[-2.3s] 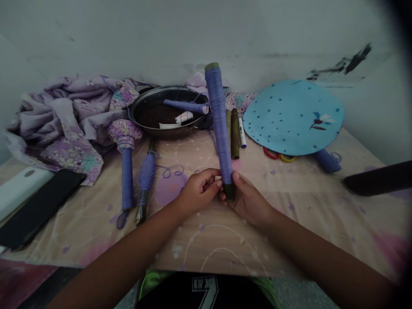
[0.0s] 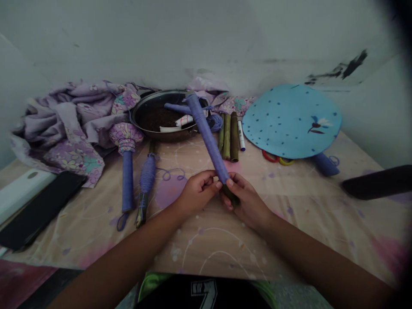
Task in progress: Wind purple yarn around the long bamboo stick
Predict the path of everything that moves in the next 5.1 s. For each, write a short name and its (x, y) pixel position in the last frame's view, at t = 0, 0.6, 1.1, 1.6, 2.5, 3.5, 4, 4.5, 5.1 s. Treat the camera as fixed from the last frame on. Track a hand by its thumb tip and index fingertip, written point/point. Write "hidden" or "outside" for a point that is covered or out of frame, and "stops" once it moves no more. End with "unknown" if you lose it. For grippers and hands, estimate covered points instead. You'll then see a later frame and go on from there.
long bamboo stick wrapped in purple yarn: (212, 148) (206, 147) (213, 145) (214, 150) (206, 137) (208, 144) (209, 133) (204, 134) (259, 102)
left hand: (223, 184)/(224, 178) (223, 184)/(219, 179) (223, 186)/(223, 182) (224, 185)/(222, 181) (226, 185)/(219, 177) (229, 188)/(223, 182) (228, 188)/(220, 180) (231, 197)/(223, 187) (157, 186)/(149, 175)
right hand: (227, 180)/(226, 183) (229, 175)/(223, 184) (224, 183)/(219, 189) (227, 181)/(224, 188) (228, 181)/(223, 185) (231, 176)/(224, 189) (228, 182)/(222, 181) (231, 186)/(232, 181) (267, 163)/(263, 173)

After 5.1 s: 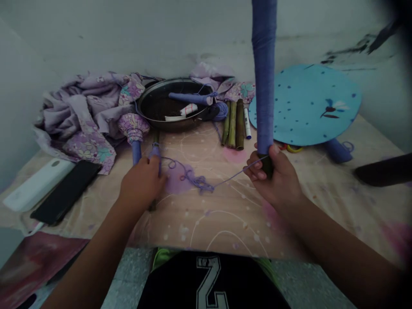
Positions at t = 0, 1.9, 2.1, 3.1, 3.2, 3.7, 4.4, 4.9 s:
long bamboo stick wrapped in purple yarn: (265, 82) (370, 80) (360, 79) (347, 80) (341, 80) (227, 139) (329, 91) (356, 83)
bamboo spool with bulging purple yarn: (154, 165) (108, 173) (107, 184) (166, 197) (176, 199) (204, 220) (175, 220) (145, 222)
left hand: (164, 172)/(157, 163) (122, 173)/(107, 162) (109, 173)/(100, 161) unknown
right hand: (271, 146)/(268, 157) (337, 145)/(330, 145) (334, 146)/(321, 148) (327, 147)/(320, 157) (320, 149)/(312, 159) (231, 166)/(222, 177) (328, 126)/(304, 155) (342, 115)/(323, 133)

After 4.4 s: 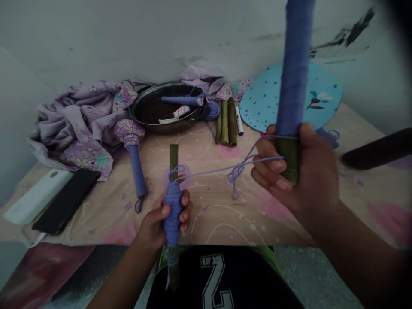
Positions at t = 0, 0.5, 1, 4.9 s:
long bamboo stick wrapped in purple yarn: (294, 86) (322, 77) (321, 75) (399, 103)
bamboo spool with bulging purple yarn: (173, 215) (145, 219) (152, 226) hidden
left hand: (169, 211)/(182, 183) (136, 219)/(160, 189) (143, 214)/(169, 193) unknown
right hand: (298, 116)/(281, 144) (316, 106)/(301, 124) (316, 108)/(302, 121) outside/(385, 114)

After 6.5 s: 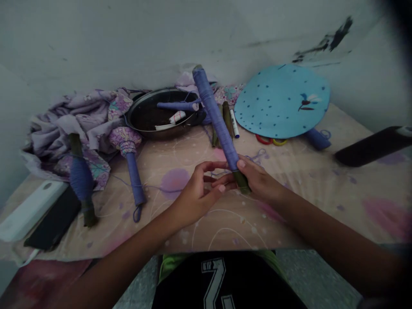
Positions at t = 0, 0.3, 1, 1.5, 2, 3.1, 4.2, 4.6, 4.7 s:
long bamboo stick wrapped in purple yarn: (221, 129) (226, 125) (236, 100) (231, 129) (225, 113) (222, 116) (220, 127) (218, 126) (216, 126)
left hand: (225, 187)/(220, 167) (213, 178)/(209, 173) (240, 180)/(245, 161) (229, 167)/(226, 173) (227, 169)/(230, 166) (230, 167)/(227, 174) (230, 167)/(224, 168) (229, 167)/(221, 159) (230, 167)/(224, 159)
right hand: (236, 161)/(224, 158) (237, 157)/(226, 158) (260, 154)/(234, 166) (242, 161)/(238, 162) (237, 164)/(233, 159) (234, 166)/(232, 159) (232, 164)/(228, 163) (233, 163)/(228, 165) (232, 166)/(228, 166)

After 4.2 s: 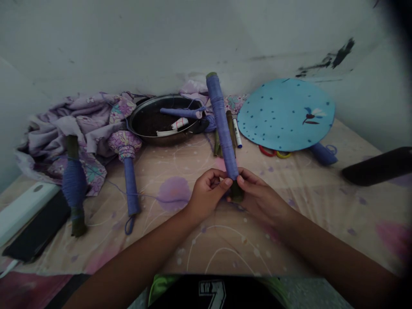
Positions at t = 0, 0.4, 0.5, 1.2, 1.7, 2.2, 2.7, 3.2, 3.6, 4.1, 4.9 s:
long bamboo stick wrapped in purple yarn: (224, 137) (222, 136) (220, 136) (218, 140) (216, 146) (202, 149) (216, 134) (221, 134) (216, 143) (205, 137) (214, 124)
left hand: (234, 181)/(226, 180) (233, 180)/(223, 171) (233, 180)/(227, 170) (230, 181)/(231, 175) (234, 182)/(233, 173) (233, 182)/(228, 177) (230, 183)/(232, 174) (230, 178)/(232, 174) (231, 179)/(231, 183) (232, 181)/(229, 178) (235, 183)/(234, 176)
right hand: (236, 178)/(232, 176) (237, 176)/(231, 177) (236, 180)/(231, 178) (234, 181)/(229, 181) (237, 178)/(234, 184) (234, 178)/(236, 177) (237, 177)/(229, 186) (238, 176)/(231, 181) (233, 177)/(226, 183) (236, 177)/(230, 186) (238, 179)/(230, 190)

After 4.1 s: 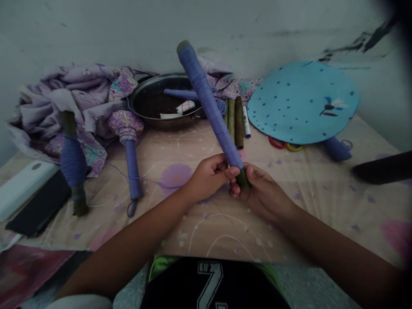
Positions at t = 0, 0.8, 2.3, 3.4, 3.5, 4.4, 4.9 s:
long bamboo stick wrapped in purple yarn: (216, 120) (228, 106) (219, 122) (208, 110) (214, 107) (200, 136) (225, 110)
right hand: (247, 167)/(238, 175) (249, 169)/(238, 180) (253, 163)/(232, 177) (237, 176)/(232, 174) (240, 174)/(233, 176) (258, 163)/(238, 172) (245, 177)/(235, 177)

